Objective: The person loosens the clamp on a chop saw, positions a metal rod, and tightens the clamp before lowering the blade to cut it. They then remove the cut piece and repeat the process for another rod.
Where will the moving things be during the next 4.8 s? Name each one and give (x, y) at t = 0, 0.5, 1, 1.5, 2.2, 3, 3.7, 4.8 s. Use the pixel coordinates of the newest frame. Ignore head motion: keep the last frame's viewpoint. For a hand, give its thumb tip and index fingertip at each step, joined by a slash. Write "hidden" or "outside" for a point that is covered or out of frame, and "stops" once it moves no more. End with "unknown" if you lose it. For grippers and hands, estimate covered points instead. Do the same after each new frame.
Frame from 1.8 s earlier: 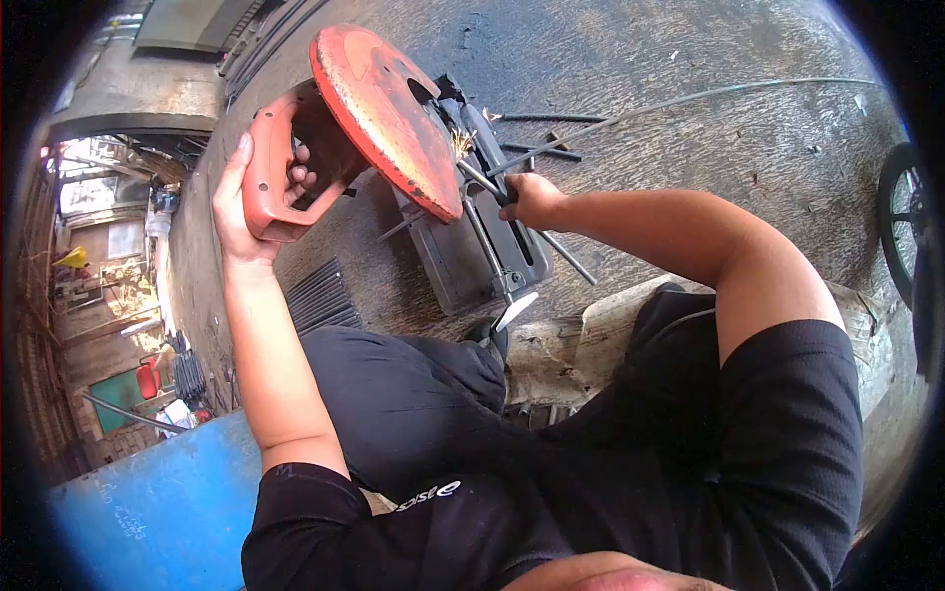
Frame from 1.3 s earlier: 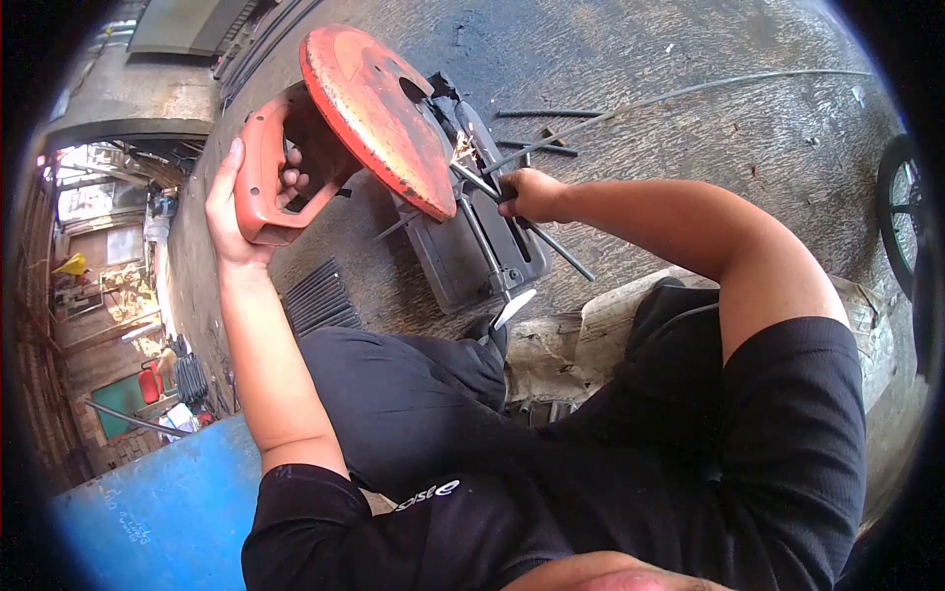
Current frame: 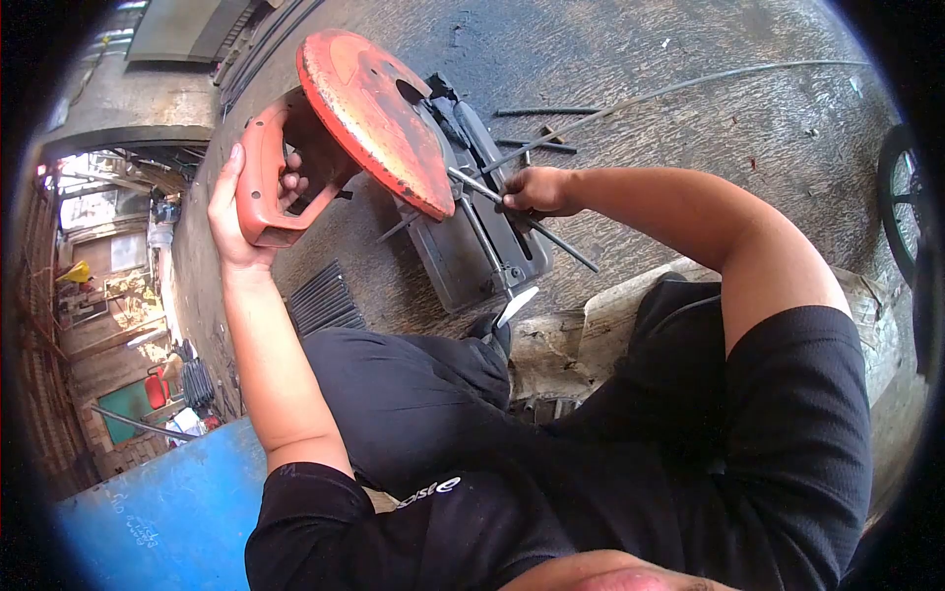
short metal rod: (521, 217) (526, 216) (525, 216) (526, 208) (545, 118) (237, 376) (287, 356) (277, 368)
orange chop saw: (374, 134) (374, 134) (373, 134) (372, 134) (352, 140) (221, 245) stops
right hand: (502, 202)/(499, 216) (503, 195)/(501, 212) (502, 196)/(501, 213) (501, 194)/(504, 202) (525, 86)/(513, 103) (320, 409)/(327, 362) (308, 396)/(266, 390) (300, 386)/(323, 336)

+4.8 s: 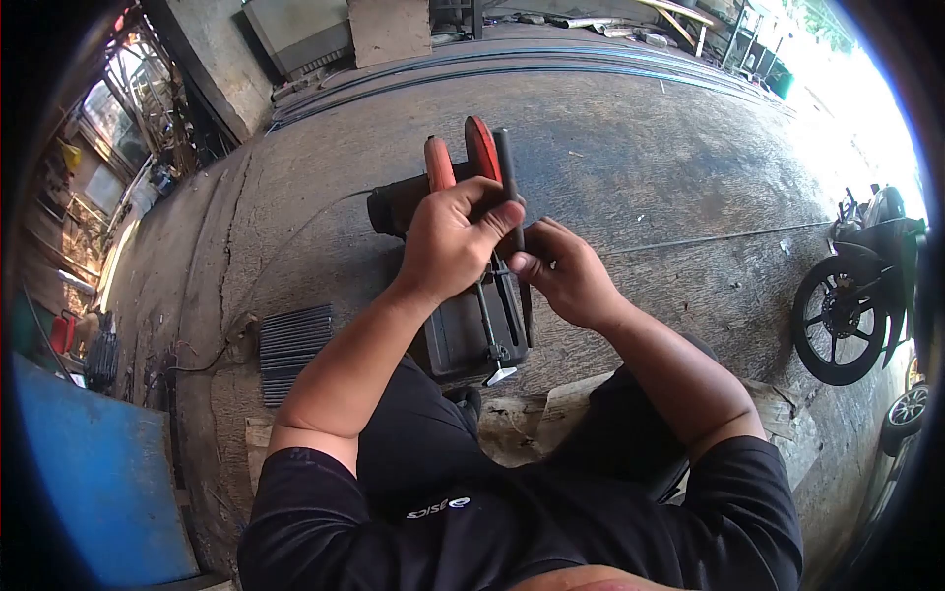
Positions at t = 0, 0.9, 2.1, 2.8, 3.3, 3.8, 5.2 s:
short metal rod: (518, 236) (507, 239) (569, 205) (571, 234) (572, 234) (573, 232) (495, 200)
orange chop saw: (461, 177) (461, 177) (483, 192) (486, 193) (485, 193) (481, 194) (463, 187)
left hand: (523, 210)/(517, 211) (501, 199)/(519, 198) (452, 151)/(448, 160) (455, 155)/(446, 152) (454, 155)/(447, 153) (453, 155)/(447, 151) (467, 171)/(472, 172)
right hand: (510, 260)/(522, 248) (501, 278)/(509, 270) (571, 205)/(569, 209) (551, 230)/(556, 235) (552, 231)/(556, 236) (552, 229)/(555, 234) (494, 165)/(480, 192)

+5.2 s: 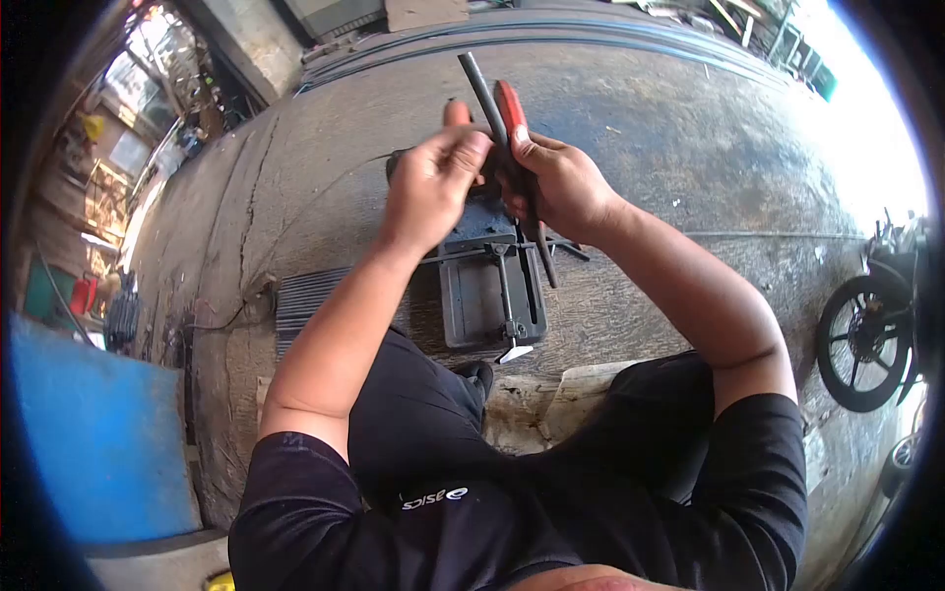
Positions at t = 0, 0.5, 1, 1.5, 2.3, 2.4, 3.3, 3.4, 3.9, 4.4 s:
short metal rod: (514, 170) (368, 192) (347, 249) (404, 299) (398, 304) (394, 304) (385, 283) stops
short metal rod: hidden hidden hidden hidden hidden hidden hidden hidden (438, 266) (405, 261)
left hand: (479, 136)/(488, 137) (361, 152)/(364, 166) (303, 197)/(315, 206) (397, 265)/(395, 277) (409, 304)/(403, 303) (409, 308)/(402, 306) (416, 279)/(420, 290) (428, 272)/(437, 283) (417, 257)/(422, 263) (376, 265)/(385, 266)
right hand: (512, 130)/(496, 160) (396, 223)/(402, 214) (377, 274)/(389, 252) (438, 326)/(449, 317) (417, 316)/(421, 314) (409, 321)/(415, 317) (426, 272)/(433, 278) (436, 262)/(441, 272) (448, 246)/(457, 264) (427, 280)/(427, 257)

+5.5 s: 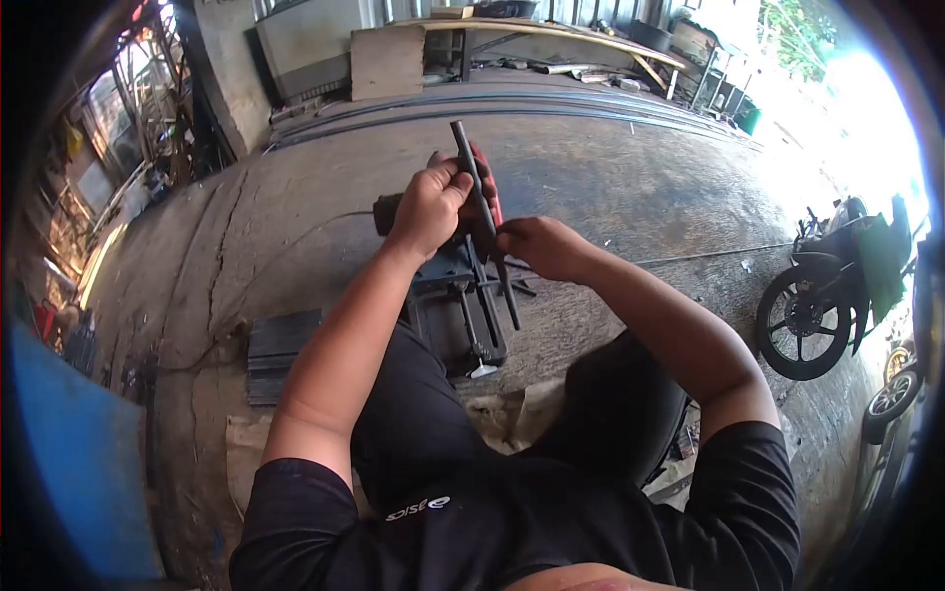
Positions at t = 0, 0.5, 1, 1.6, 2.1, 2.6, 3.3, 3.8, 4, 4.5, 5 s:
short metal rod: (487, 222) (534, 216) (535, 233) (568, 213) (562, 216) (539, 218) (526, 239) (550, 237) (549, 259) (526, 284) (525, 291)
left hand: (466, 174)/(484, 172) (479, 127)/(534, 139) (478, 137)/(549, 150) (500, 162)/(527, 168) (567, 222)/(576, 199) (538, 187)/(544, 188) (469, 152)/(534, 164) (440, 112)/(432, 112) (451, 149)/(455, 164) (447, 138)/(451, 151) (448, 134)/(454, 147)
right hand: (497, 242)/(503, 242) (536, 247)/(535, 242) (540, 256)/(540, 261) (566, 213)/(561, 220) (579, 206)/(565, 216) (549, 239)/(540, 252) (531, 255)/(527, 256) (551, 231)/(541, 239) (547, 249)/(541, 257) (526, 279)/(521, 286) (519, 280)/(514, 286)

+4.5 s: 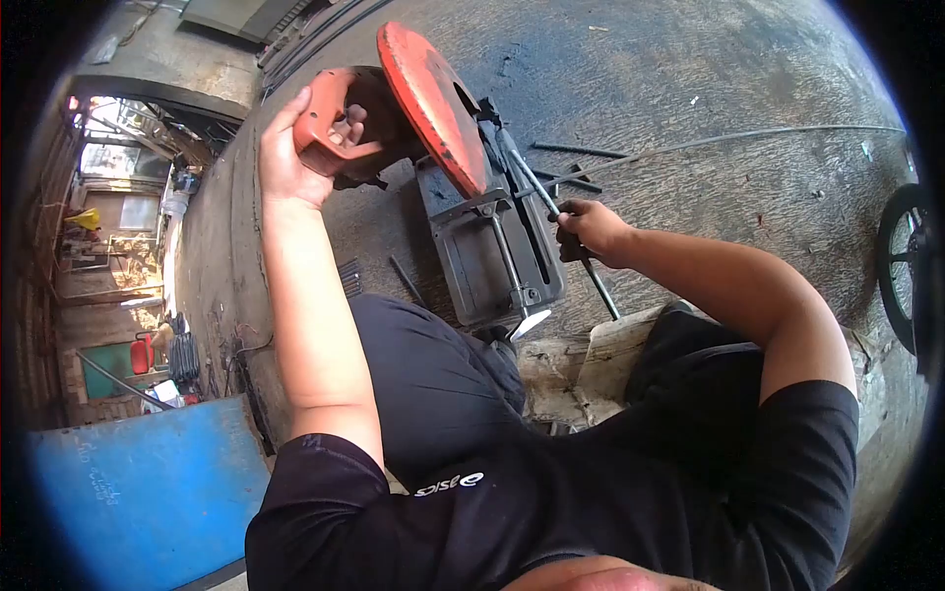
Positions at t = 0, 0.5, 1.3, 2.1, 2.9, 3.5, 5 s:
short metal rod: (561, 222) (557, 241) (547, 247) (553, 240) (552, 234) (543, 244) (545, 240)
right hand: (559, 216)/(555, 222) (546, 224)/(539, 234) (532, 229)/(534, 237) (533, 236)/(542, 230) (533, 233)/(547, 224) (527, 234)/(535, 240) (535, 225)/(531, 239)

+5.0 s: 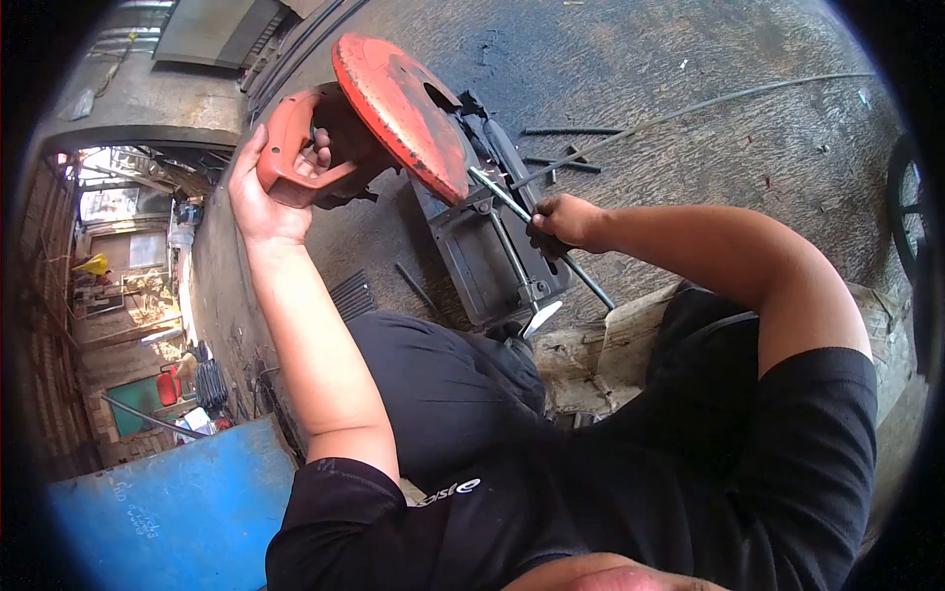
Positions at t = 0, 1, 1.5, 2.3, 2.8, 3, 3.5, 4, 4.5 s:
short metal rod: (543, 233) (553, 230) (574, 137) (555, 126) (555, 124) (555, 123) (557, 124) (559, 125) (560, 161)
right hand: (531, 219)/(528, 234) (532, 210)/(530, 221) (548, 141)/(555, 139) (516, 138)/(526, 132) (516, 138)/(526, 135) (516, 137)/(526, 135) (515, 138)/(525, 134) (518, 141)/(527, 134) (544, 173)/(550, 157)

